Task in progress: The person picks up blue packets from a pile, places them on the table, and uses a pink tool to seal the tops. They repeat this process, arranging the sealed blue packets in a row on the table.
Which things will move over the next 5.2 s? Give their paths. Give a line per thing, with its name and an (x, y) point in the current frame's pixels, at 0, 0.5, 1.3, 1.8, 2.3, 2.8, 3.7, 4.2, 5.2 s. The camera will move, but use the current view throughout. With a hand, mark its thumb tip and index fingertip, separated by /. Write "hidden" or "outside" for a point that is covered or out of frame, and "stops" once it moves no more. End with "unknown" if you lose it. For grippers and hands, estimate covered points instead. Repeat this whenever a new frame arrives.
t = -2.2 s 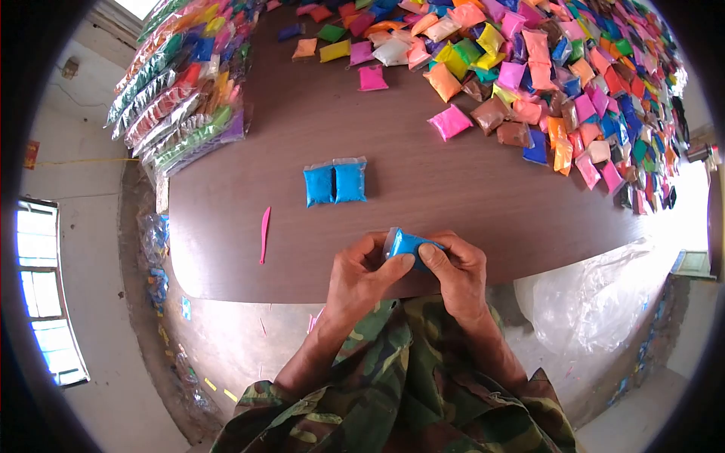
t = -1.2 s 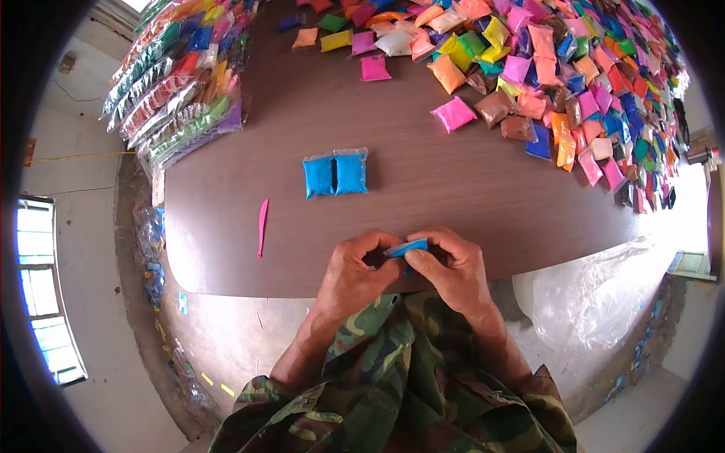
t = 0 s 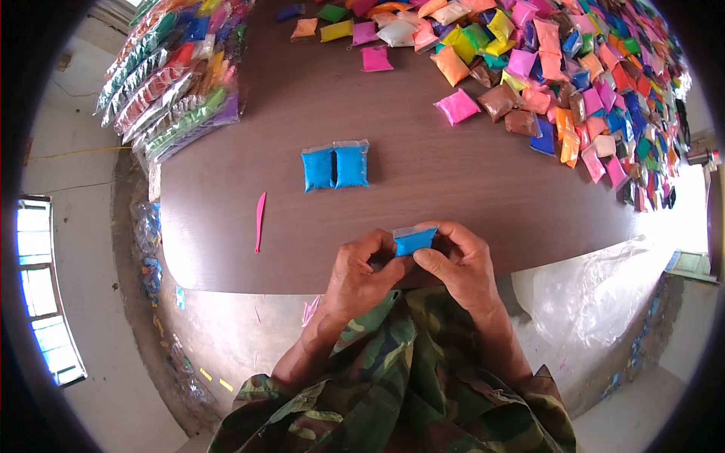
blue clay packet: (415, 241) (410, 250) (409, 235) (409, 229) (407, 233) (413, 234) (418, 235) (413, 235) (452, 239)
pink plastic tool: (259, 221) (259, 221) (259, 221) (257, 213) (374, 232) (400, 224) (422, 214) (401, 230) (447, 236)
left hand: (404, 262)/(399, 253) (404, 253)/(396, 252) (381, 250)/(373, 242) (254, 225)/(249, 222) (356, 245)/(359, 238) (384, 233)/(383, 229) (405, 223)/(402, 223) (385, 242)/(380, 243) (430, 249)/(430, 245)
right hand: (417, 252)/(418, 230) (413, 253)/(412, 240) (411, 233)/(426, 204) (411, 251)/(417, 226) (417, 253)/(414, 228) (425, 257)/(420, 236) (427, 258)/(423, 236) (422, 259)/(422, 238) (471, 232)/(474, 229)

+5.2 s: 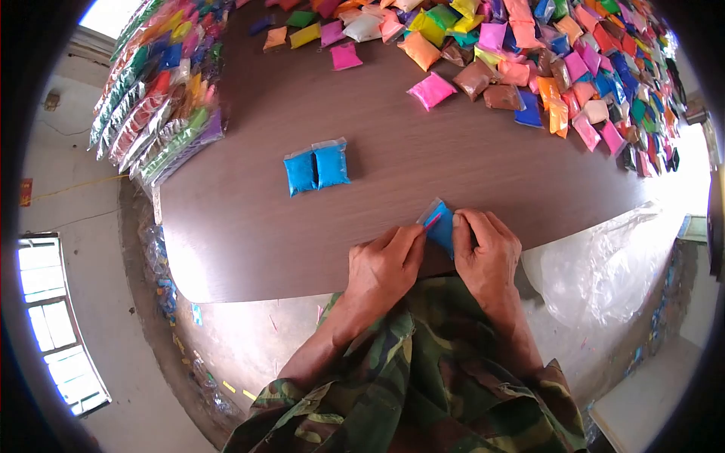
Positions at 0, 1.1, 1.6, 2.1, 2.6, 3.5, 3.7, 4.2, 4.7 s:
blue clay packet: (439, 226) (443, 223) (431, 224) (424, 222) (424, 220) (439, 223) (432, 233) (457, 214) (452, 192)
pink plastic tool: (429, 224) (409, 224) (417, 235) (411, 223) (399, 234) (412, 224) (405, 214) (409, 219) (363, 225)
left hand: (418, 239)/(417, 235) (401, 240)/(396, 239) (406, 249)/(404, 247) (400, 239)/(398, 238) (386, 245)/(383, 246) (404, 238)/(399, 236) (399, 226)/(395, 223) (401, 237)/(401, 230) (358, 237)/(357, 234)
right hand: (459, 217)/(461, 214) (457, 221)/(460, 209) (443, 238)/(447, 218) (437, 238)/(436, 219) (432, 237)/(435, 219) (447, 238)/(450, 215) (448, 239)/(445, 223) (475, 213)/(457, 208) (464, 201)/(456, 191)

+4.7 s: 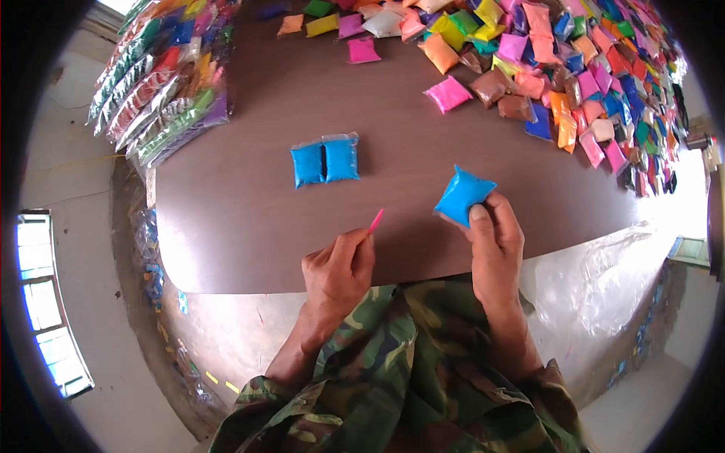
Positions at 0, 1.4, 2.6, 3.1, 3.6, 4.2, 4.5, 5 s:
blue clay packet: (463, 197) (409, 209) (377, 155) stops
pink plastic tool: (375, 223) (295, 216) stops
blue clay packet: hidden hidden outside outside outside outside outside (450, 156)
left hand: (365, 235)/(365, 231) (290, 229)/(288, 228) (291, 231)/(286, 230) (290, 231)/(285, 228) (289, 232)/(285, 229) (289, 228)/(286, 228) stops
right hand: (476, 206)/(467, 196) (400, 259)/(406, 206) (382, 180)/(375, 158) (387, 142)/(383, 121) (415, 16)/(413, 7) outside outside (446, 154)/(446, 143)

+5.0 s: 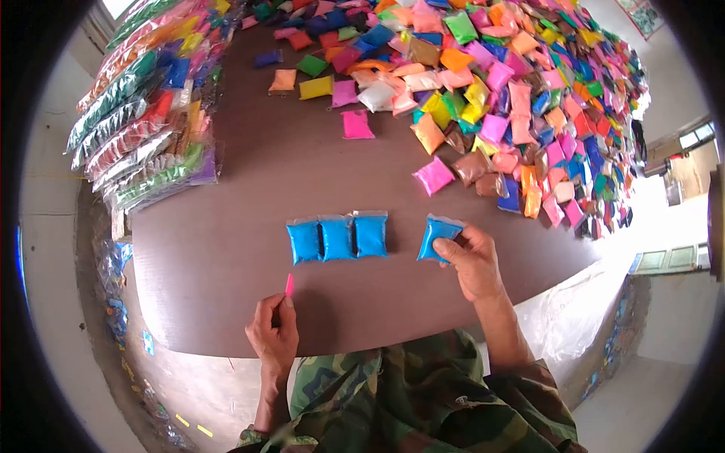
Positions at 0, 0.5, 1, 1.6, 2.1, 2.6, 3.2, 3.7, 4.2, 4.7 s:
pink plastic tool: (289, 288) (287, 287) (286, 286) (424, 304) (428, 294) (418, 284) (429, 295) (433, 291) (456, 286) (422, 282)
blue clay packet: (438, 240) (447, 273) (442, 292) (446, 296) (444, 299) (445, 301) (451, 303) (455, 303) (459, 302) (452, 301)
left hand: (285, 298)/(282, 298) (282, 297)/(281, 295) (282, 299)/(281, 295) (411, 317)/(415, 314) (415, 312)/(420, 305) (407, 299)/(408, 301) (421, 303)/(421, 303) (424, 302)/(421, 304) (446, 292)/(438, 298) (416, 290)/(410, 294)
right hand: (436, 240)/(434, 227) (453, 261)/(438, 258) (435, 290)/(452, 260) (442, 304)/(452, 292) (439, 306)/(442, 280) (441, 306)/(447, 281) (446, 308)/(454, 282) (449, 309)/(461, 285) (451, 311)/(462, 297) (447, 319)/(464, 296)

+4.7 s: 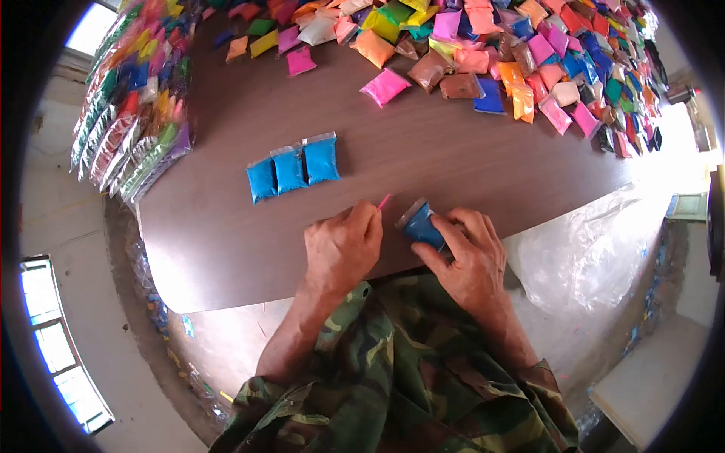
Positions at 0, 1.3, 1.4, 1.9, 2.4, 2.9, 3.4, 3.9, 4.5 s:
pink plastic tool: (383, 204) (376, 232) (373, 231) (382, 244) (383, 243) (382, 248) (368, 257) (387, 261) (387, 264)
blue clay packet: (423, 225) (409, 233) (409, 235) (415, 234) (415, 232) (410, 235) (422, 257) (423, 263) (412, 267)
left hand: (376, 214)/(369, 219) (397, 240)/(397, 242) (396, 237)/(395, 238) (408, 249)/(403, 241) (407, 253)/(404, 246) (402, 260)/(399, 251) (381, 267)/(375, 251) (379, 269)/(378, 259) (373, 270)/(374, 264)
right hand: (421, 248)/(435, 218) (411, 246)/(409, 239) (411, 248)/(410, 239) (418, 242)/(413, 233) (424, 234)/(415, 229) (417, 235)/(409, 224) (430, 250)/(416, 249) (427, 260)/(411, 259) (410, 261)/(400, 267)

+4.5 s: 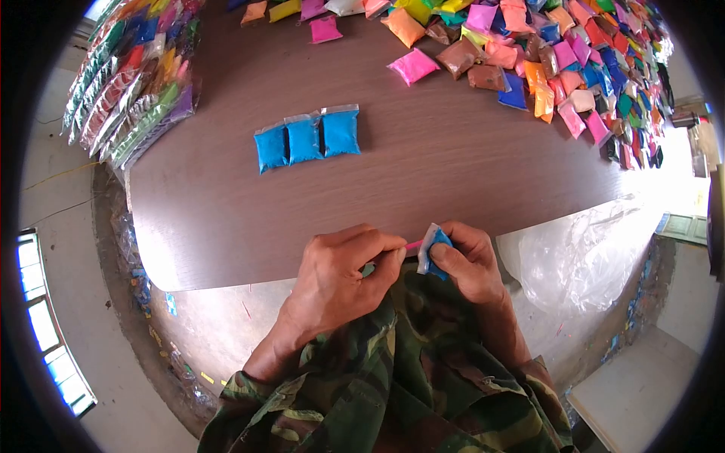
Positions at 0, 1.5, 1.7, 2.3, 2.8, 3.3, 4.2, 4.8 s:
pink plastic tool: (412, 246) (400, 251) (399, 251) (403, 248) (403, 242) (405, 242) (404, 241) (396, 243)
blue clay packet: (435, 251) (424, 254) stops
left hand: (397, 252)/(398, 245) (383, 255)/(385, 254) (383, 256)/(385, 255) (387, 255)/(385, 251) (390, 253)/(390, 246) (390, 255)/(392, 248) (390, 251)/(391, 244) (381, 251)/(381, 245)
right hand: (435, 245)/(421, 251) (419, 251)/(413, 250) (418, 251)/(412, 251) (415, 258)/(408, 253) (418, 251)/(403, 246) (419, 247)/(403, 244) (417, 245)/(413, 257) (418, 243)/(411, 252)

